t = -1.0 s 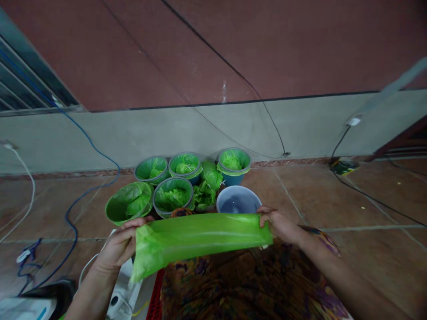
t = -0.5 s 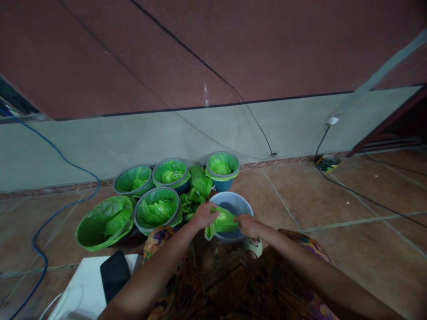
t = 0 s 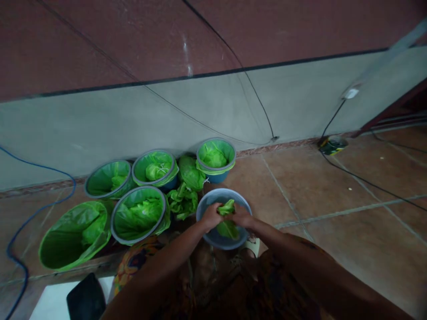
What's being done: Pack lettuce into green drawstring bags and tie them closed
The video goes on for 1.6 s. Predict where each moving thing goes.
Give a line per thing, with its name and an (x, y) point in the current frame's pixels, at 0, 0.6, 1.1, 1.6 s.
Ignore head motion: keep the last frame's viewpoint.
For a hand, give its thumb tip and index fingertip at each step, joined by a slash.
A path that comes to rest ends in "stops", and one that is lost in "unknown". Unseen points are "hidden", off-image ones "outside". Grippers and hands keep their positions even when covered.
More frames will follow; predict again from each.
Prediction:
left hand: (226, 220)/(226, 207) (203, 212)/(204, 210) (221, 207)/(215, 202) (195, 218)/(196, 213)
right hand: (227, 217)/(226, 213) (258, 234)/(258, 230) (229, 213)/(230, 218) unknown

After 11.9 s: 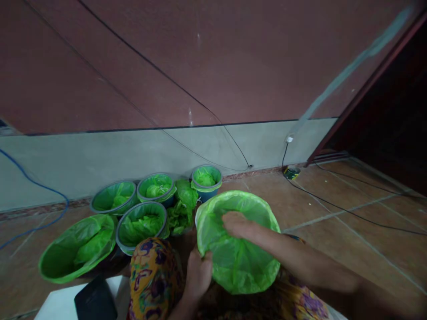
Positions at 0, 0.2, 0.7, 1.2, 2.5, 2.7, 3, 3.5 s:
green drawstring plastic bag: (237, 244) (233, 239) (228, 237) (223, 231) (224, 237) (222, 239) (225, 238) (223, 245)
blue-grey plastic bin: (237, 245) (233, 240) (228, 239) (223, 233) (224, 238) (223, 240) (225, 239) (223, 246)
left hand: (208, 253)/(214, 250) (204, 251)/(208, 246) (198, 236)/(200, 235) (185, 193)/(188, 195) (199, 206)/(200, 202) (208, 195)/(207, 192) (204, 204)/(204, 199) (218, 200)/(213, 186)

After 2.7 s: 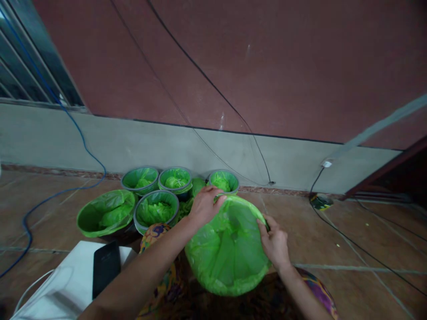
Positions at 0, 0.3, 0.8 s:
left hand: (224, 198)/(224, 196) (218, 206)/(218, 201) (233, 206)/(230, 192)

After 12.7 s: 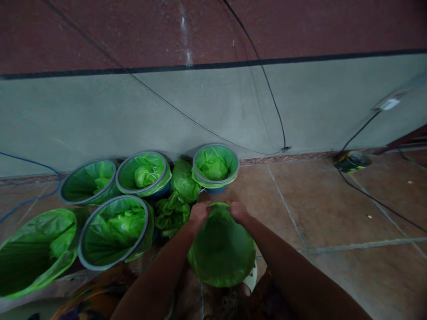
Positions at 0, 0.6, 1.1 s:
left hand: (212, 208)/(212, 207) (202, 198)/(204, 199) (212, 214)/(212, 212)
right hand: (227, 209)/(225, 210) (240, 214)/(240, 210) (223, 214)/(223, 216)

